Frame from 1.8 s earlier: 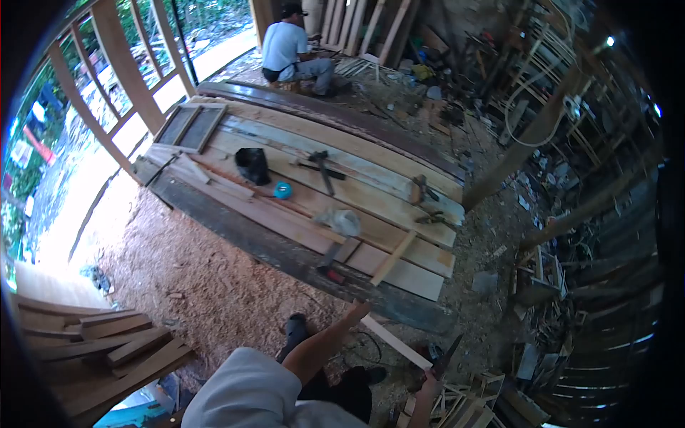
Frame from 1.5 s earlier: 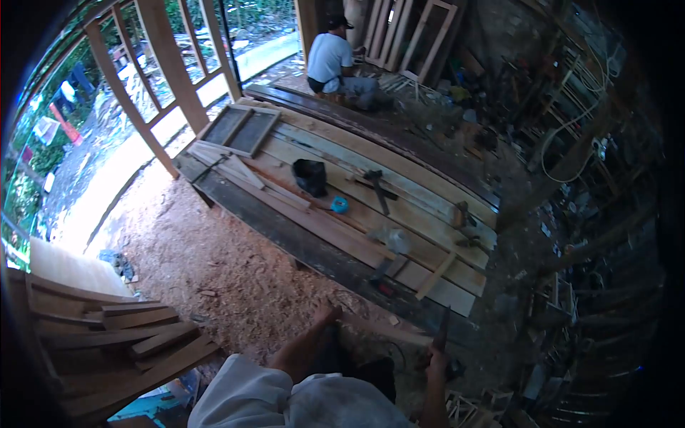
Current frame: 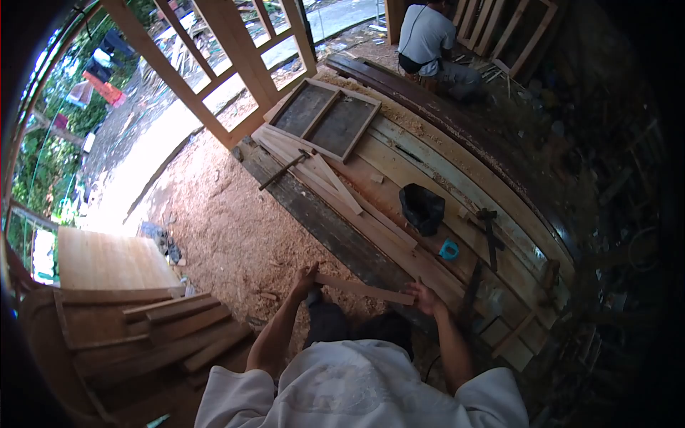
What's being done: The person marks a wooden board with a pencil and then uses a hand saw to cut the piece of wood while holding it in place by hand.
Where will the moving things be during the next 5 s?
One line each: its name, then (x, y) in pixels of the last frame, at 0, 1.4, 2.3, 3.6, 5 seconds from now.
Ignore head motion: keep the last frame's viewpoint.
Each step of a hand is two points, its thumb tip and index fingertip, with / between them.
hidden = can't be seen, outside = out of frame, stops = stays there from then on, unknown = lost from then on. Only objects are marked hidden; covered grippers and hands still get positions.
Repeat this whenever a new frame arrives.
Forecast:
short wooden board (template): (364, 289) (337, 182) (334, 188) (340, 240) (339, 238)
short pale wooden board: (337, 184) (337, 184) (331, 187) (337, 242) (335, 241)
long thin wooden strip: (348, 193) (348, 193) (348, 193) (374, 220) (360, 201)
left hand: (316, 261)/(317, 270) (312, 155)/(313, 154) (314, 154)/(314, 154) (351, 193)/(347, 189) (311, 204)/(311, 201)
right hand: (416, 279)/(407, 286) (358, 214)/(363, 216) (357, 215)/(362, 217) (412, 240)/(419, 242) (367, 269)/(369, 273)

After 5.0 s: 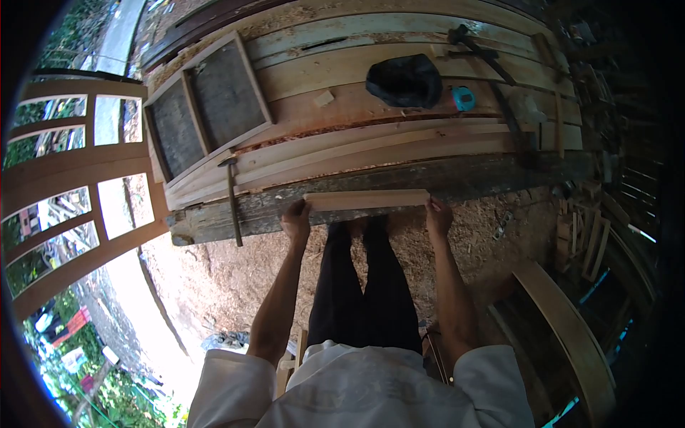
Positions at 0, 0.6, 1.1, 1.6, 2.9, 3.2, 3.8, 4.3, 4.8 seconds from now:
short wooden board (template): (366, 197) (368, 197) (367, 197) (367, 195) (368, 191) (378, 181) (398, 189) (407, 217) (437, 226)
short pale wooden board: (366, 203) (368, 202) (367, 201) (367, 201) (368, 197) (373, 190) (388, 198) (397, 223) (427, 234)
left hand: (307, 202)/(302, 199) (317, 213)/(319, 190) (317, 201)/(319, 193) (310, 202)/(296, 194) (324, 191)/(304, 186) (378, 199)/(354, 161) (395, 217)/(399, 166) (401, 245)/(419, 199) (426, 237)/(445, 190)
right hand: (427, 197)/(429, 197) (421, 198)/(426, 182) (416, 197)/(414, 187) (431, 193)/(435, 188) (425, 192)/(428, 191) (392, 211)/(404, 165) (378, 210)/(389, 169) (387, 224)/(405, 189) (416, 219)/(442, 196)

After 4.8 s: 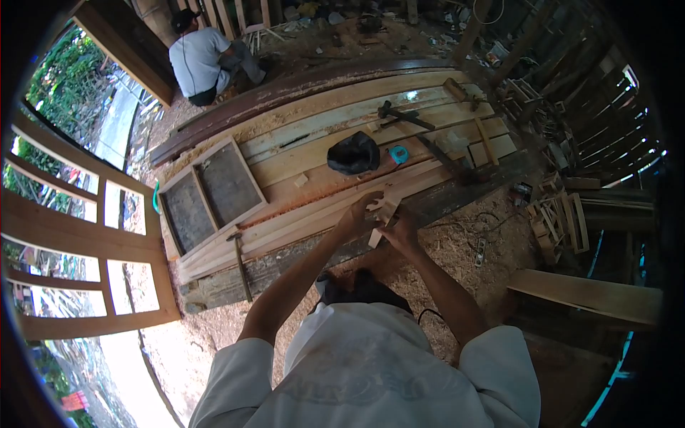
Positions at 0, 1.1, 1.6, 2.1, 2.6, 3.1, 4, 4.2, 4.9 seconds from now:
short wooden board (template): (385, 214) (360, 221) (341, 236) (342, 238) stops
short pale wooden board: (381, 220) (361, 226) (342, 239) stops
dark pencil: (293, 140) (293, 140) (293, 140) (293, 140) (293, 140) (293, 140) (300, 141) (333, 154) (414, 239)
left hand: (382, 225)/(381, 190) (326, 250)/(322, 232) (291, 252)/(288, 255) (302, 249)/(298, 253) (304, 249)/(296, 251) (294, 188)/(292, 186) (293, 140)/(292, 137) (309, 163)/(307, 156) (377, 203)/(372, 202)
right hand: (375, 222)/(387, 202) (373, 207)/(377, 207) (365, 220)/(364, 222) (365, 226)/(368, 230) (376, 237)/(390, 231) (347, 166)/(348, 165) (309, 137)/(307, 135) (336, 156)/(336, 151) (412, 235)/(411, 234)

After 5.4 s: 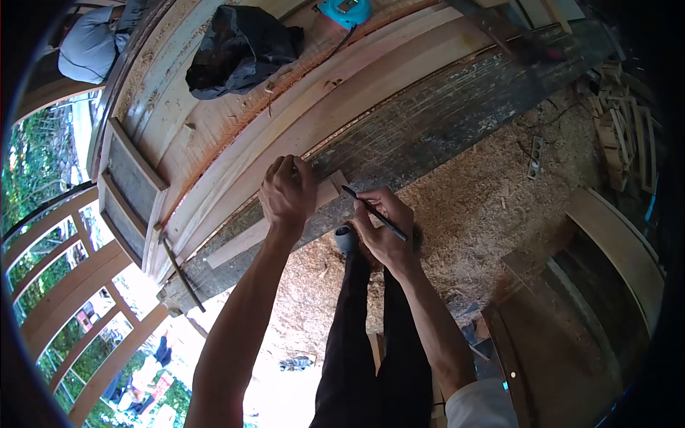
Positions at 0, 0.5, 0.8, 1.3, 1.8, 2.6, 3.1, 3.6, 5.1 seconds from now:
short wooden board (template): (270, 226) (267, 224) (267, 225) (269, 226) (271, 223) (269, 228) (235, 203) (193, 147) (191, 146)
short pale wooden board: (274, 229) (274, 229) (274, 229) (274, 229) (274, 229) (274, 229) (274, 229) (274, 229) (288, 204)
dark pencil: (375, 212) (369, 217) (370, 219) (364, 210) (382, 254) (333, 177) (266, 149) (231, 105) (252, 141)
left hand: (298, 161)/(298, 167) (298, 160)/(297, 170) (297, 160)/(297, 168) (298, 161)/(298, 171) (296, 161)/(296, 168) (280, 177)/(272, 164) (204, 231)/(202, 214) (174, 170)/(162, 151) (297, 209)/(289, 184)
right hand: (358, 201)/(363, 197) (352, 205)/(357, 200) (352, 205)/(357, 202) (348, 202)/(351, 200) (365, 246)/(370, 246) (326, 203)/(320, 173) (258, 157)/(241, 141) (223, 114)/(211, 92) (350, 166)/(359, 148)

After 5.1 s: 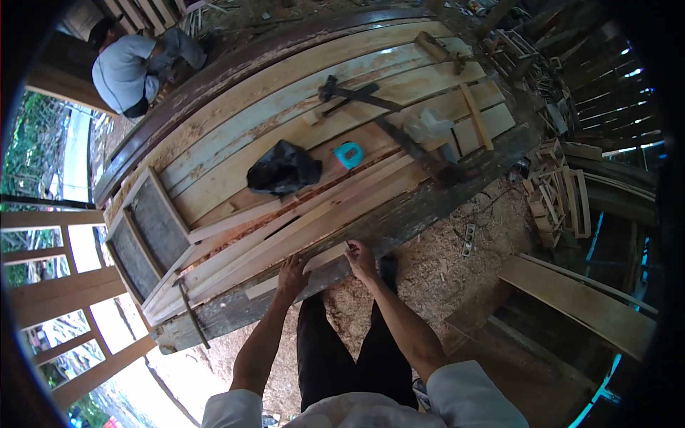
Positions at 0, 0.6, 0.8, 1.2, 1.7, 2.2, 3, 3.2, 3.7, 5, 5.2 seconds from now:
short pale wooden board: (301, 270) (370, 223) (376, 226) (364, 278) (315, 341) (357, 354) (521, 252) (535, 200) (549, 172) (516, 138) (516, 138)
hand saw with wooden handle: (414, 150) (408, 151) (420, 169) (414, 191) (380, 250) (435, 258) (552, 214) (567, 186) (579, 169) (527, 117) (537, 131)
left hand: (310, 273)/(308, 258) (387, 223)/(385, 206) (393, 228)/(393, 211) (384, 287)/(381, 269) (330, 362)/(322, 344) (380, 369)/(382, 362) (537, 265)/(544, 250) (550, 214)/(553, 199) (562, 181)/(564, 168) (530, 119)/(524, 122) (529, 119)/(524, 122)
right hand: (343, 250)/(348, 241) (440, 187)/(443, 178) (431, 192)/(437, 191) (430, 239)/(435, 238) (398, 329)/(399, 323) (457, 338)/(458, 326) (564, 243)/(564, 244) (579, 210)/(580, 213) (587, 180)/(589, 184) (547, 127)/(545, 130) (558, 137)/(556, 146)

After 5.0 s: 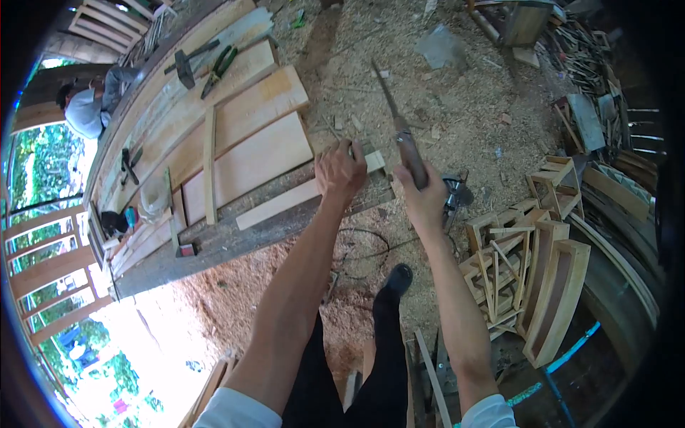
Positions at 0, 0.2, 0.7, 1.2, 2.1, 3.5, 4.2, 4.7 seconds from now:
hand saw with wooden handle: (400, 126) (404, 165) (386, 178) (385, 181) (383, 177) (384, 176) (379, 167) (417, 176)
left hand: (355, 142)/(347, 148) (355, 143)/(350, 148) (358, 147)/(350, 147) (362, 160)/(355, 143) (363, 156)/(356, 141) (368, 157)/(354, 141) (360, 149)/(354, 141) (375, 163)/(357, 139)
right hand: (400, 168)/(406, 174) (421, 212)/(417, 232) (404, 223)/(406, 241) (396, 234)/(398, 246) (393, 219)/(395, 231) (394, 226)/(397, 250) (386, 216)/(389, 229) (419, 234)/(412, 252)

